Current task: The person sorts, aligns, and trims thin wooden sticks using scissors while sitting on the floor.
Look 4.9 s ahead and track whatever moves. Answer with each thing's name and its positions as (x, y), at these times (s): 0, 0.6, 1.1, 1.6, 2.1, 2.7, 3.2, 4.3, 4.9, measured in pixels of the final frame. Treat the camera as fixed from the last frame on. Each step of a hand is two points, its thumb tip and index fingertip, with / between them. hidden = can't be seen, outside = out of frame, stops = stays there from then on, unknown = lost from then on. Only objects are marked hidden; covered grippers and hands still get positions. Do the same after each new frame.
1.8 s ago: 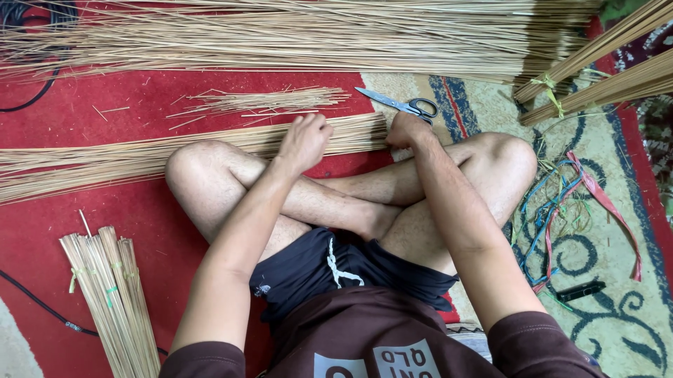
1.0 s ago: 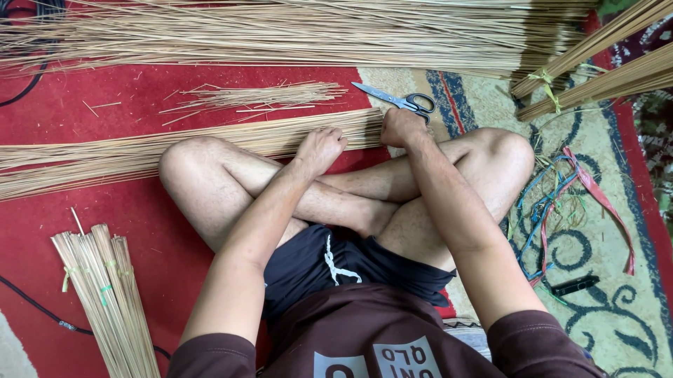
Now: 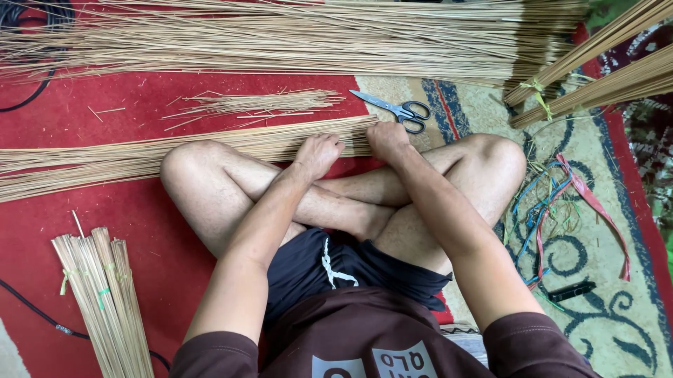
black-handled scissors: (396, 109) (396, 109) (396, 109) (396, 109) (396, 109) (396, 109) (396, 109) (407, 115) (415, 116)
left hand: (331, 153)/(337, 150) (326, 155)/(336, 148) (327, 154)/(336, 147) (329, 151)/(337, 147) (331, 151)/(337, 147) (334, 159)/(338, 147) (334, 160)/(338, 147) (337, 142)/(331, 141) (294, 120)/(290, 113)
right hand: (375, 139)/(376, 138) (391, 147)/(399, 139) (388, 147)/(391, 147) (388, 147)/(394, 145) (386, 149)/(391, 146) (391, 125)/(389, 129) (386, 124)/(382, 123) (398, 103)/(401, 98) (374, 96)/(375, 93)

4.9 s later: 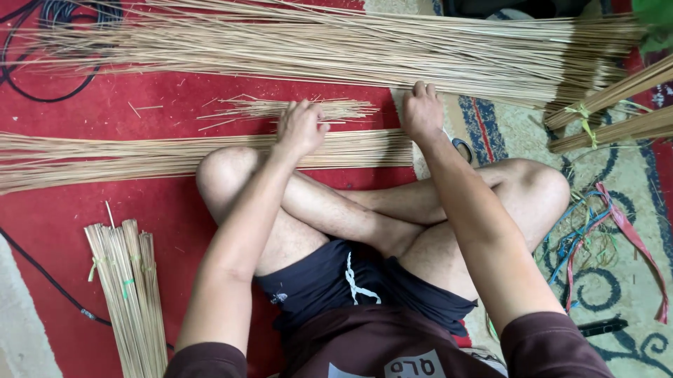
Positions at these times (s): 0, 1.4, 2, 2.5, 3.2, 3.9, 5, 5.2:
long thin wooden stick: hidden hidden (336, 63) (322, 89) (313, 118) (250, 120) (228, 135) (227, 134)
left hand: (324, 127)/(321, 120) (332, 84)/(324, 63) (339, 59)/(341, 36) (320, 93)/(318, 92) (354, 119)/(353, 113) (344, 128)/(341, 121) (339, 138)/(342, 137) (337, 140)/(339, 139)
right hand: (406, 108)/(408, 105) (371, 64)/(373, 57) (371, 67)/(369, 63) (404, 101)/(406, 100) (386, 119)/(389, 119) (410, 123)/(413, 122) (404, 137)/(407, 134) (403, 141)/(404, 137)

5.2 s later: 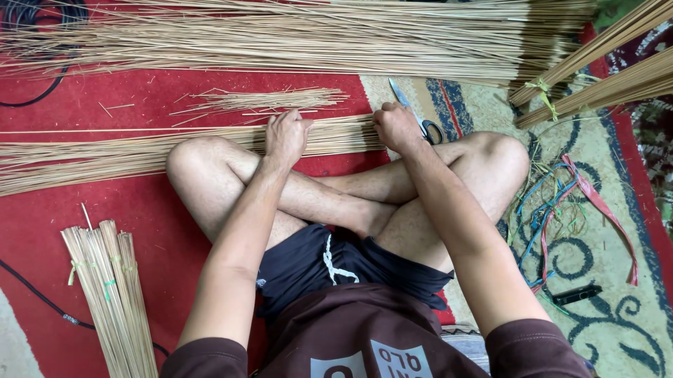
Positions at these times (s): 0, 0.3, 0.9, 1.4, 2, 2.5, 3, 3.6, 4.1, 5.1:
long thin wooden stick: (200, 128) (195, 127) (197, 129) (199, 129) (189, 115) (194, 141) (201, 148) (189, 120) (199, 118) (241, 107)
left hand: (310, 129)/(312, 128) (311, 129)/(312, 129) (310, 131)/(308, 128) (309, 130)/(307, 127) (301, 119)/(299, 114) (318, 114)/(319, 118) (318, 114)/(321, 121) (322, 114)/(324, 120) (322, 116)/(324, 116) (319, 112)/(319, 114)
right hand: (375, 127)/(376, 122) (374, 128)/(376, 123) (375, 126)/(378, 124) (373, 124)/(375, 122) (376, 114)/(375, 102) (396, 92)/(404, 85) (399, 88)/(403, 80) (404, 93)/(418, 76) (374, 120)/(370, 119) (363, 118)/(361, 114)

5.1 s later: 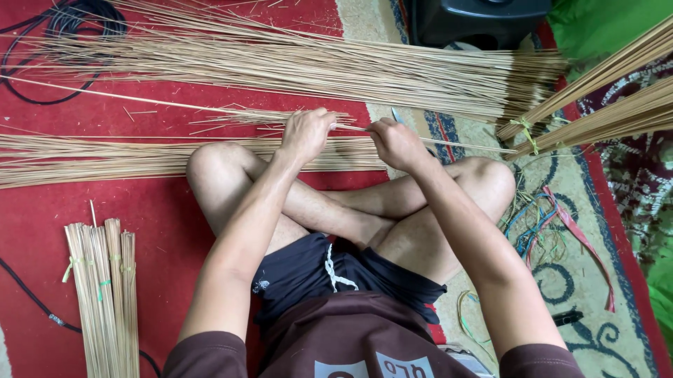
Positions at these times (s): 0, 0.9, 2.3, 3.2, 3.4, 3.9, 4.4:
black-handled scissors: (400, 122) (400, 122) (400, 122) (400, 122) (400, 122) (409, 138) (405, 122)
long thin wooden stick: (263, 117) (374, 128) (347, 154) (344, 153) (347, 158) (348, 168) (363, 181)
left hand: (331, 127)/(331, 129) (320, 121)/(319, 120) (300, 112)/(303, 103) (304, 111)/(309, 101) (304, 114)/(310, 104) (308, 126)/(312, 118) (311, 125)/(315, 119)
right hand: (371, 134)/(369, 131) (391, 132)/(393, 135) (348, 157)/(339, 162) (344, 155)/(337, 159) (345, 158)/(337, 165) (413, 153)/(422, 148) (425, 135)/(433, 136)

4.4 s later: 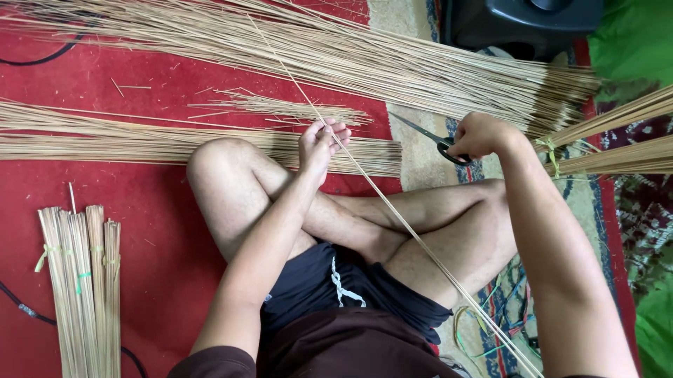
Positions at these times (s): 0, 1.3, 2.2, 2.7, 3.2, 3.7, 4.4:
black-handled scissors: (437, 141) (334, 103) (342, 109) (351, 105) (396, 112) (402, 115) (402, 115)
long thin wooden stick: (379, 192) (371, 186) (372, 190) (401, 229) (404, 234) (388, 178) (438, 162)
left hand: (328, 127)/(332, 120) (331, 132)/(338, 126) (331, 135)/(338, 129) (329, 134)/(334, 128) (323, 128)/(329, 123) (296, 103)/(299, 96) (299, 92)/(310, 86)
right hand: (452, 152)/(459, 154) (358, 121)/(370, 112) (355, 126)/(376, 114) (360, 125)/(378, 111) (413, 138)/(420, 129) (366, 154)/(360, 163) (359, 128)/(355, 138)

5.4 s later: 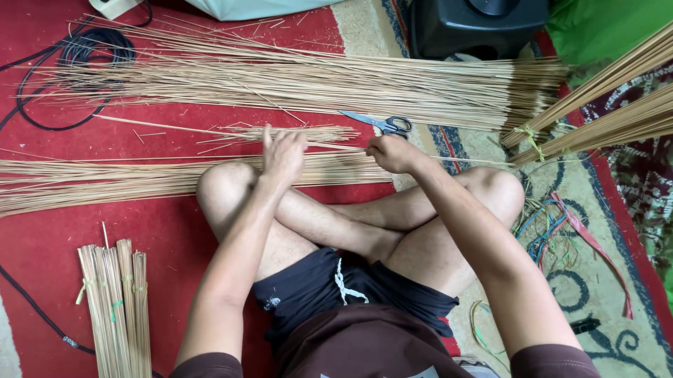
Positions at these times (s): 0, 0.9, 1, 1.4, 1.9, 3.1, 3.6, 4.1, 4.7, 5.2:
long thin wooden stick: (305, 144) (214, 147) (217, 153) (218, 157) (212, 157) (220, 156) (221, 154) (217, 154) hidden hidden
left hand: (301, 152)/(303, 147) (320, 153)/(324, 155) (311, 152)/(314, 153) (326, 160)/(329, 160) (319, 162)/(320, 163) (323, 164)/(324, 160) (318, 161)/(318, 152) (298, 164)/(292, 145) (306, 171)/(309, 157) (272, 156)/(277, 150)
right hand: (367, 151)/(368, 156) (372, 147)/(379, 154) (392, 129)/(396, 151) (402, 125)/(384, 139) (388, 156)/(387, 152) (389, 155)/(389, 153) (398, 151)/(394, 148) (383, 158)/(373, 148) (381, 161)/(371, 154) (316, 131)/(311, 128)

